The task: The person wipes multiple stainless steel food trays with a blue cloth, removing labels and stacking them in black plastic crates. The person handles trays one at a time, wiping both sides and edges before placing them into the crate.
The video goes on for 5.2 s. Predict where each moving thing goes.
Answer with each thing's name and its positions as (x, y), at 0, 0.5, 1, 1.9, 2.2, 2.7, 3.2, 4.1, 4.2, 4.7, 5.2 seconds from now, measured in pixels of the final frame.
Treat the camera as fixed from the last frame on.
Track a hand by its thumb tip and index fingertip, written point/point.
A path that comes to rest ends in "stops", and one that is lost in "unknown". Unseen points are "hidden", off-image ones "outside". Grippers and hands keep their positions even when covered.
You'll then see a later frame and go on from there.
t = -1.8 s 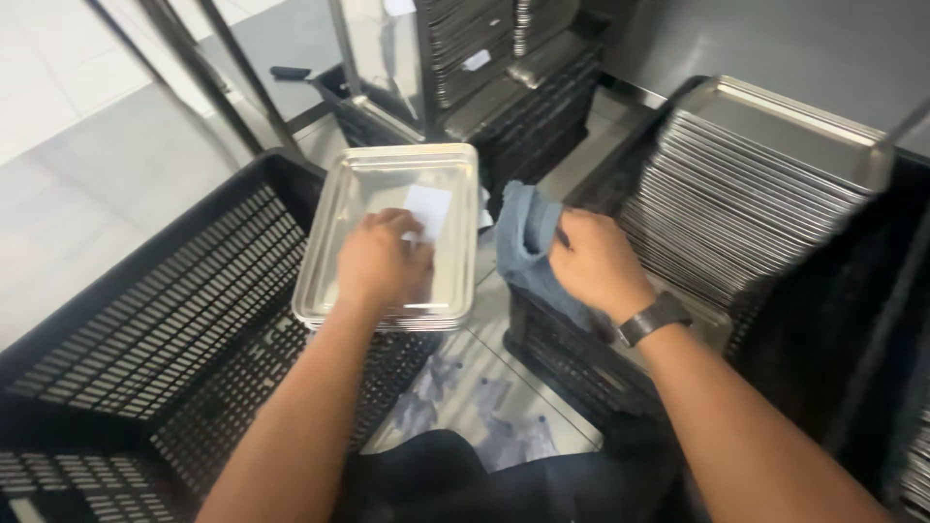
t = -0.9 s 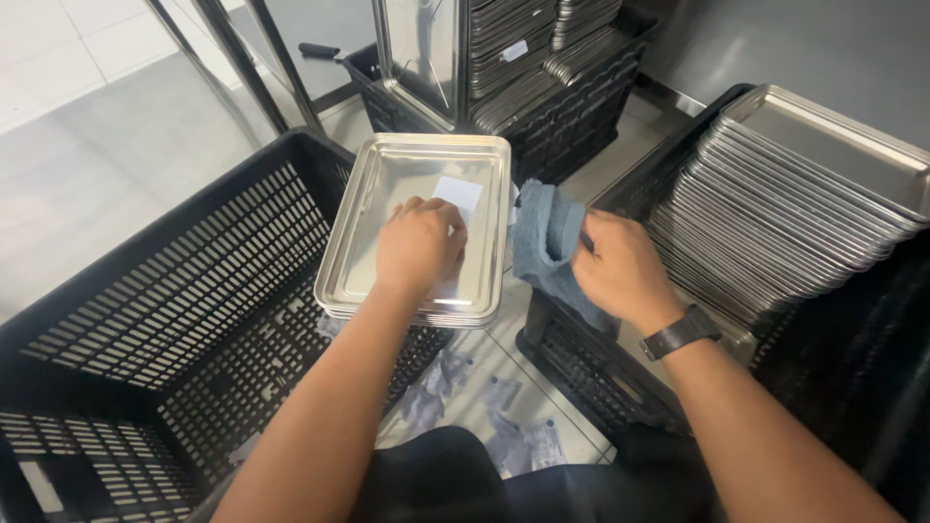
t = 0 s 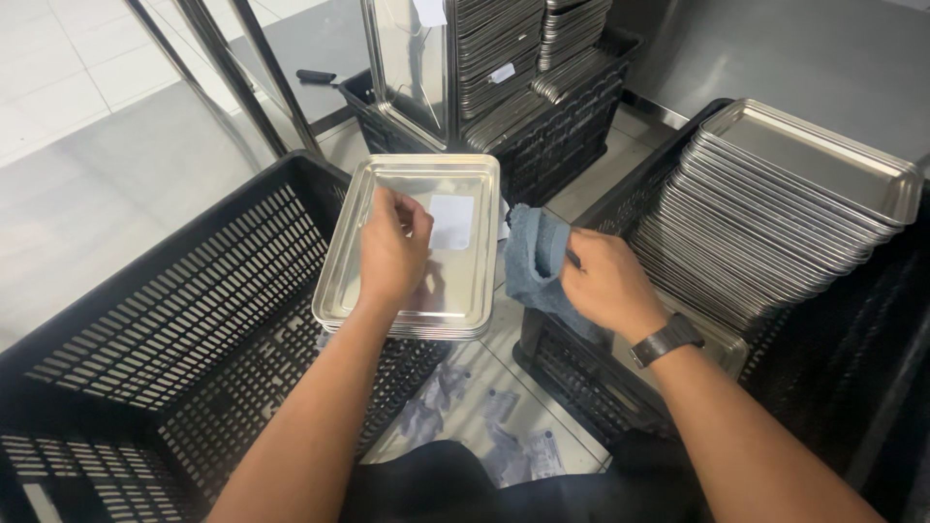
blue cloth: (538, 264) (536, 269) (540, 267) (544, 267) (541, 268) (544, 267) (552, 267) (621, 220) (638, 219) (670, 216) (632, 144)
stainless steel tray: (411, 241) (411, 241) (411, 241) (411, 241) (411, 241) (411, 241) (411, 239) (485, 143) (514, 151) (494, 187) (559, 259)
white paper label: (450, 221) (450, 221) (450, 221) (450, 221) (453, 215) (483, 263) hidden hidden hidden hidden hidden
left hand: (425, 209)/(408, 204) (462, 248)/(459, 244) (473, 233)/(463, 224) (461, 248)/(455, 245) (457, 240)/(453, 239) (476, 251)/(477, 242) (505, 265)/(475, 271) (386, 157)/(386, 181) (402, 192)/(411, 180) (425, 172)/(484, 191) (547, 243)/(568, 264)
right hand: (558, 252)/(550, 243) (557, 256)/(546, 244) (561, 255)/(553, 243) (562, 251)/(554, 240) (560, 252)/(552, 242) (564, 252)/(558, 246) (573, 254)/(577, 256) (632, 198)/(607, 194) (643, 194)/(620, 189) (690, 185)/(652, 160) (644, 152)/(671, 84)

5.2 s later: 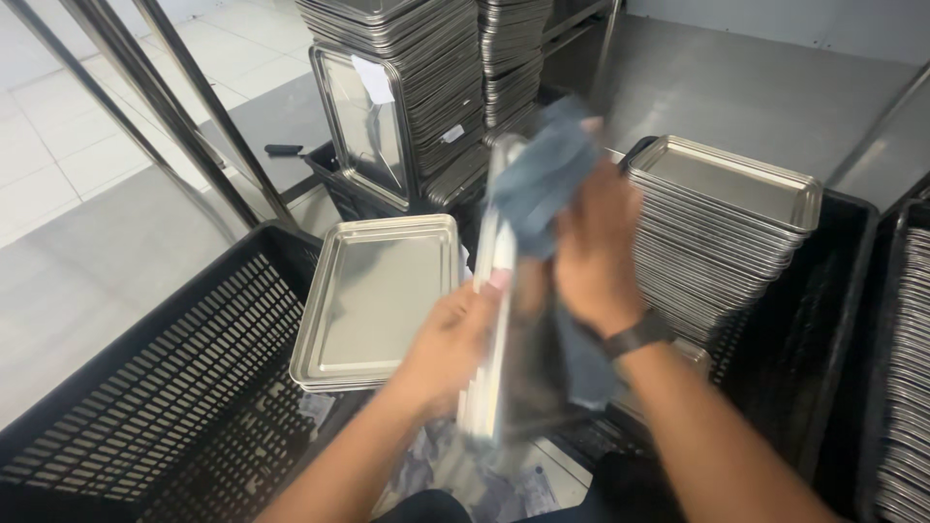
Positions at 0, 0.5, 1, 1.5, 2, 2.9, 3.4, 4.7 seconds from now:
blue cloth: (549, 196) (480, 278) (632, 325) (486, 288) (535, 212) (591, 200) (468, 311) (740, 368)
stainless steel tray: (511, 298) (479, 212) (538, 213) (493, 247) (538, 269) (522, 270) (475, 233) (635, 227)
left hand: (493, 285)/(516, 302) (422, 210)/(462, 226) (412, 224)/(453, 225) (383, 234)/(437, 237) (460, 261)/(496, 261) (448, 265)/(482, 258) (401, 224)/(436, 227) (513, 285)/(516, 255)
right hand: (559, 202)/(571, 147) (470, 343)/(485, 273) (637, 206)/(608, 195) (495, 356)/(479, 287) (536, 240)/(544, 172) (576, 211)/(610, 166) (471, 336)/(490, 313) (753, 222)/(732, 219)

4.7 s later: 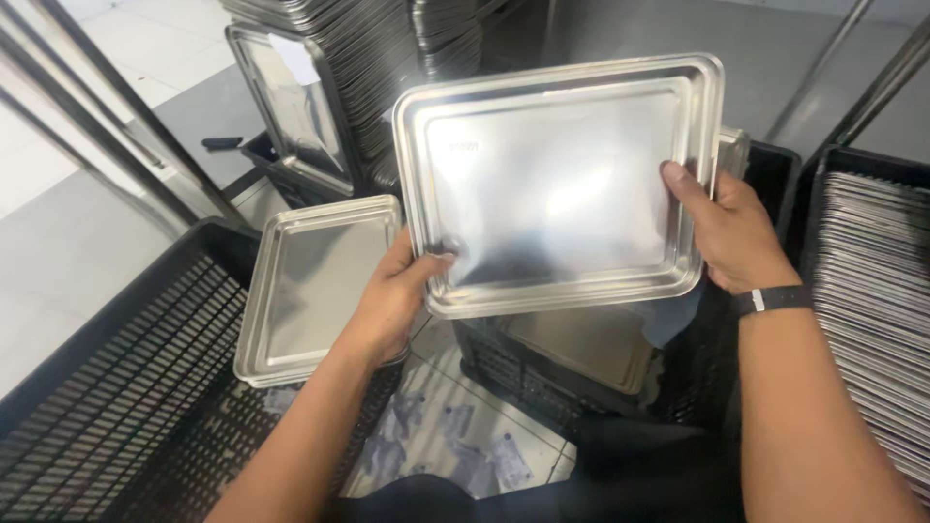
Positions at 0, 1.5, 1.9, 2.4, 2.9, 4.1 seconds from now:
blue cloth: (671, 315) (702, 347) (648, 352) (502, 275) (447, 339) (451, 329)
stainless steel tray: (559, 186) (615, 230) (577, 304) (573, 330) stops
stainless steel tray: (320, 288) (320, 288) (320, 288) (320, 288) (288, 298) (292, 285)
left hand: (449, 257)/(452, 226) (417, 284)/(415, 261) (397, 292)/(382, 292) (405, 291)/(393, 293) (404, 291)/(391, 287) (412, 295)/(394, 286)
right hand: (673, 172)/(657, 172) (683, 212)/(701, 228) (634, 271)/(664, 288) (507, 239)/(496, 229) (407, 275)/(402, 274) (399, 266)/(405, 282)

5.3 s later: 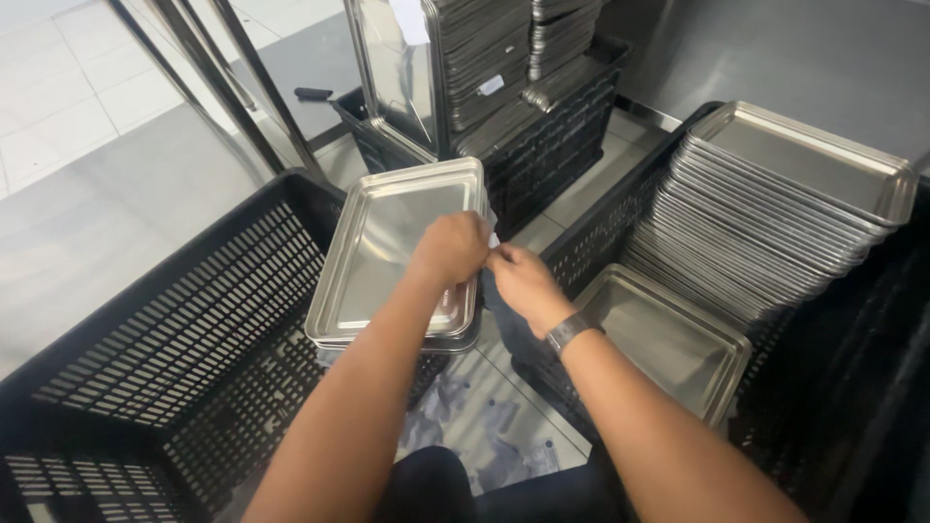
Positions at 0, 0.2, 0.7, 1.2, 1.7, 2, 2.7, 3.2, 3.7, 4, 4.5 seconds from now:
blue cloth: (511, 323) (517, 324) (536, 326) (553, 299) (642, 329) (679, 308) (776, 345) (797, 366) (794, 355) (802, 351) (755, 436)
stainless steel tray: (398, 251) (400, 252) (408, 221) (475, 163) (613, 292) (658, 264) (742, 287) (775, 282) (781, 279) (760, 274) (641, 275)
left hand: (487, 242)/(475, 240) (486, 234)/(476, 240) (433, 158)/(434, 169) (449, 84)/(478, 121) (636, 173)/(634, 206) (649, 132)/(651, 187) (681, 199)/(692, 233) (726, 200)/(715, 251) (743, 196)/(735, 245) (621, 181)/(621, 209) (529, 116)/(549, 154)
right hand: (488, 252)/(479, 264) (492, 248)/(487, 267) (491, 256)/(496, 238) (547, 187)/(521, 206) (655, 198)/(614, 209) (690, 180)/(672, 172) (689, 262)/(745, 186) (717, 240)/(781, 205) (724, 227)/(805, 203) (769, 267)/(828, 169) (726, 319)/(695, 330)

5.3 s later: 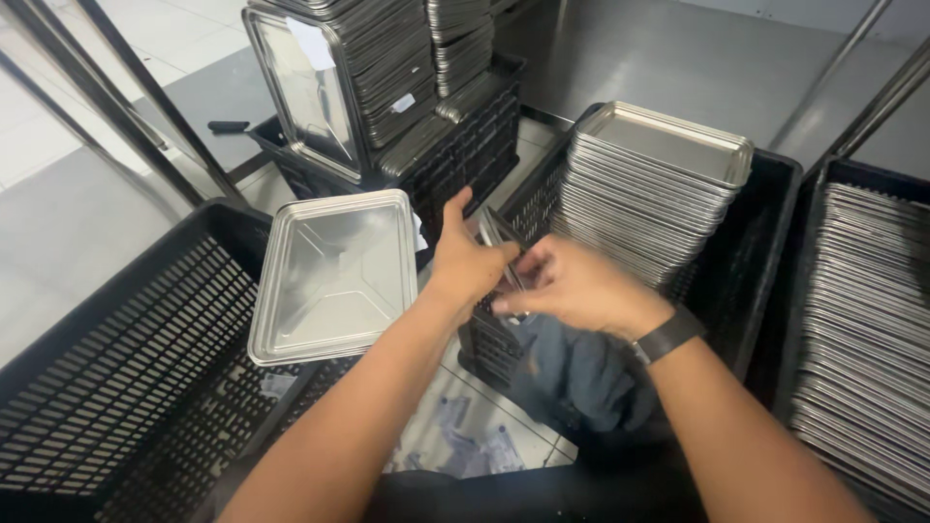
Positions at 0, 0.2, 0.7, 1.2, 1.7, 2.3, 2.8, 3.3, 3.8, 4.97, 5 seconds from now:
blue cloth: (581, 370) (577, 373) (582, 365) (398, 434) (204, 505) outside outside outside (11, 484) (488, 318) (489, 319)
stainless steel tray: (503, 269) (499, 251) (511, 206) (136, 244) outside outside outside outside outside hidden hidden
embossed stainless steel tray lid: (336, 276) (336, 276) (336, 276) (336, 276) (336, 276) (336, 276) (336, 276) (336, 276) (336, 276) (326, 260) (333, 250)
left hand: (510, 247)/(464, 190) (508, 217)/(439, 187) (455, 200)/(419, 183) (186, 263)/(141, 270) outside outside outside outside outside (403, 228)/(388, 217) (402, 223)/(382, 208)
right hand: (506, 306)/(529, 278) (506, 313)/(523, 288) (527, 287)/(525, 261) (317, 280)/(304, 253) (96, 516)/(81, 507) outside outside outside (8, 467)/(16, 405) (449, 258)/(443, 246) (450, 258)/(444, 246)

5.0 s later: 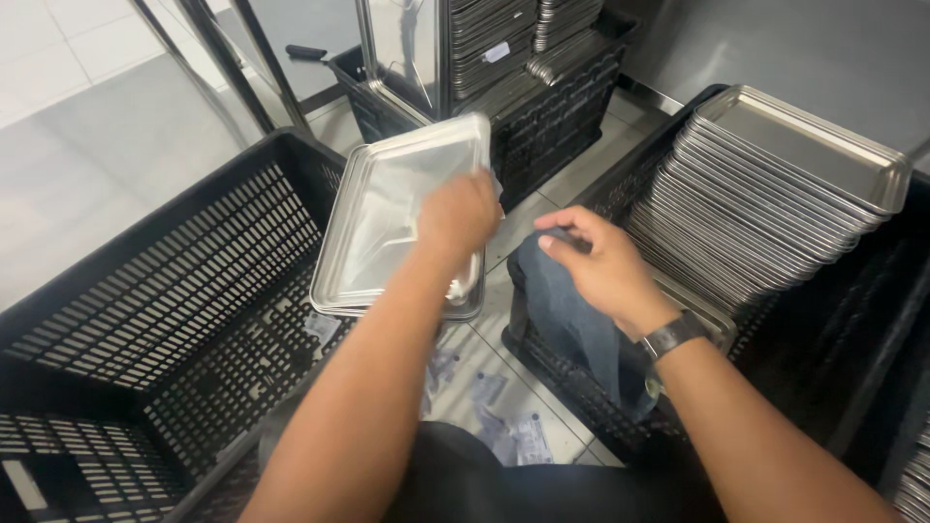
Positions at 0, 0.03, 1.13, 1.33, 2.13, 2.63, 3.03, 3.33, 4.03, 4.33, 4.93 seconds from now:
blue cloth: (574, 320) (574, 320) (725, 255) (661, 323) (599, 365) (632, 190) (697, 207) (738, 244) (644, 192) (681, 261) (748, 252)
embossed stainless steel tray lid: (404, 215) (414, 207) (612, 106) (641, 84) (549, 66) (634, 113) (684, 188) (717, 200) (634, 115) (704, 125) (682, 156)
small white sticker: hidden hidden (547, 262) (559, 270) (540, 393) hidden hidden hidden hidden hidden hidden
left hand: (492, 197)/(477, 182) (493, 192)/(474, 171) (554, 126)/(605, 142) (592, 129)/(600, 97) (483, 90)/(528, 75) (536, 135)/(597, 158) (597, 181)/(624, 180) (657, 221)/(676, 199) (539, 123)/(572, 127) (617, 163)/(640, 156) (505, 115)/(509, 121)
right hand: (544, 244)/(539, 228) (545, 244)/(540, 228) (682, 254)/(689, 192) (643, 261)/(651, 186) (626, 307)/(605, 294) (598, 287)/(607, 168) (655, 174)/(703, 63) (793, 131)/(838, 66) (578, 268)/(616, 155) (706, 173)/(748, 118) (762, 178)/(751, 173)

